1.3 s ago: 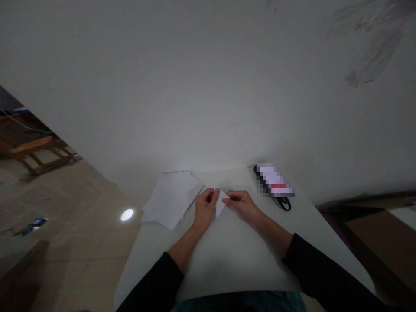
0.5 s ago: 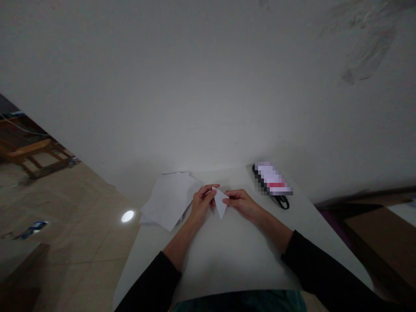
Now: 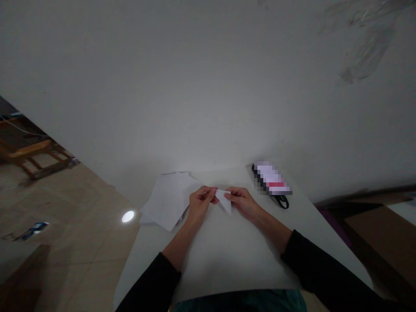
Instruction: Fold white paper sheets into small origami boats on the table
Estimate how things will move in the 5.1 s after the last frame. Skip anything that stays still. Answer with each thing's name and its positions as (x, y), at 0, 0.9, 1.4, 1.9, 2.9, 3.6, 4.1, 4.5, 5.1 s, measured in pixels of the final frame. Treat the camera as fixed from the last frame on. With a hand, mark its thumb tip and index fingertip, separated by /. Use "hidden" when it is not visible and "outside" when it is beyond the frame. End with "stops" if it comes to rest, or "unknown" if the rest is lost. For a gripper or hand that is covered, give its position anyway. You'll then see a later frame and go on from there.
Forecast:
small folded white paper boat: (224, 200) (226, 194) (225, 194) stops
left hand: (216, 190)/(218, 190) (230, 199)/(229, 197) (224, 197)/(225, 186) (223, 196)/(226, 186) (222, 195)/(224, 186) (222, 194)/(222, 190) (226, 200)/(220, 193) (224, 197)/(216, 187) (225, 199)/(220, 186)

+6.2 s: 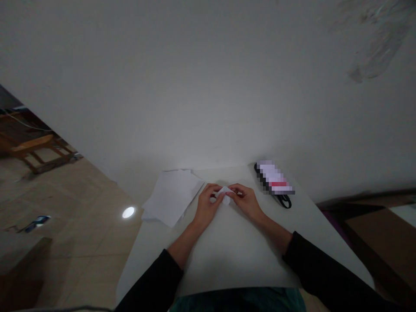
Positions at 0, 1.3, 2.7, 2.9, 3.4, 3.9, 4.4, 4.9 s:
small folded white paper boat: (225, 193) (226, 199) (227, 196) (225, 197) (227, 195) (228, 197) (222, 198) (217, 197)
left hand: (225, 194)/(226, 191) (225, 197)/(227, 195) (222, 197)/(223, 195) (225, 200)/(224, 199) (225, 200)/(225, 199) (225, 201)/(228, 202) (216, 195)/(217, 185) (207, 187)/(211, 185)
right hand: (226, 192)/(226, 191) (231, 194)/(228, 195) (232, 190)/(237, 192) (229, 193)/(233, 197) (229, 192)/(234, 194) (231, 194)/(233, 196) (231, 196)/(229, 197) (220, 201)/(218, 196)

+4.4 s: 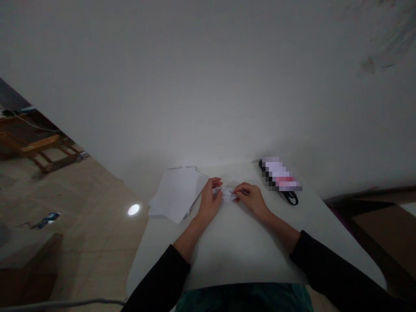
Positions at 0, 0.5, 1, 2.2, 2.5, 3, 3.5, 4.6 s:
left hand: (220, 192)/(221, 182) (212, 183)/(215, 182) (216, 182)/(222, 185) (222, 185)/(234, 183) (223, 187)/(235, 186) (234, 189)/(233, 181) (233, 190)/(227, 178) (229, 186)/(226, 181)
right hand: (236, 193)/(233, 193) (225, 197)/(223, 192) (220, 200)/(219, 200) (228, 196)/(225, 197) (229, 196)/(226, 199) (230, 192)/(227, 192) (230, 193)/(227, 193) (224, 200)/(221, 202)

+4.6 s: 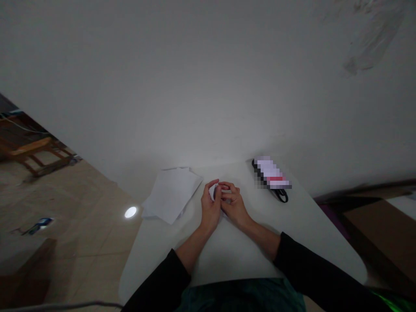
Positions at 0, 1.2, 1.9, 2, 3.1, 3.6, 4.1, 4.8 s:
small folded white paper boat: (217, 192) (214, 191) (210, 194) (211, 192) (223, 174) stops
white paper sheet: (174, 193) (174, 193) (174, 193) (174, 193) (171, 189) (172, 187) (184, 166) (208, 185)
left hand: (221, 186)/(218, 181) (215, 184)/(215, 182) (205, 184)/(208, 183) (208, 184)/(209, 181) (190, 195)/(182, 179) (182, 191)/(183, 191) (187, 179)/(190, 174) (194, 179)/(194, 178)
right hand: (217, 200)/(214, 202) (215, 197)/(213, 200) (209, 204)/(210, 205) (211, 200)/(213, 201) (236, 179)/(230, 177) (229, 185)/(224, 189) (224, 190)/(218, 190) (224, 188)/(228, 194)

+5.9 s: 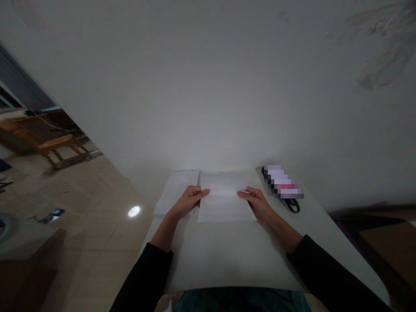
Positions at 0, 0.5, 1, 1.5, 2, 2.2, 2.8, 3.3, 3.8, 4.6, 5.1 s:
white paper sheet: (226, 196) (227, 205) (224, 204) (228, 200) (231, 181) (230, 198) (222, 184) (226, 196) (222, 188) (231, 202) (232, 203)
left hand: (209, 192)/(203, 202) (206, 195)/(213, 194) (215, 195)/(211, 196) (209, 186)/(219, 189) (208, 183)/(202, 176) (204, 179)/(198, 172) (211, 184)/(203, 175) (215, 190)/(213, 183) (205, 181)/(191, 168) (210, 189)/(206, 200) (207, 188)/(208, 195)
right hand: (238, 193)/(240, 196) (239, 195)/(238, 195) (241, 194)/(235, 195) (241, 188)/(240, 191) (245, 185)/(245, 192) (245, 196)/(240, 191) (248, 199)/(241, 188) (242, 187)/(243, 180) (244, 185)/(251, 188) (248, 188)/(247, 191) (249, 193)/(245, 190)

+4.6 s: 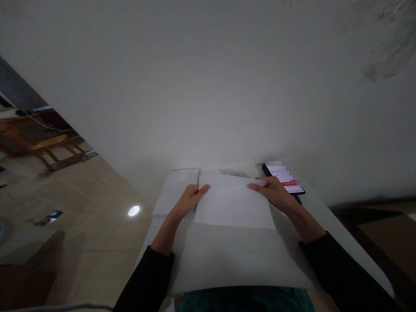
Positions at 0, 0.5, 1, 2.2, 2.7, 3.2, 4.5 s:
white paper sheet: (233, 200) (233, 202) (233, 195) (230, 187) (230, 183) (231, 179) (235, 185)
left hand: (211, 188)/(207, 200) (208, 187)/(208, 194) (204, 186)/(208, 188) (215, 190)/(211, 198) (213, 190)/(209, 193) (211, 190)/(203, 199) (216, 186)/(216, 189)
right hand: (250, 186)/(249, 189) (251, 190)/(246, 187) (255, 186)/(262, 190) (245, 191)/(251, 194) (250, 188)/(258, 187) (252, 188)/(261, 191) (244, 184)/(244, 182)

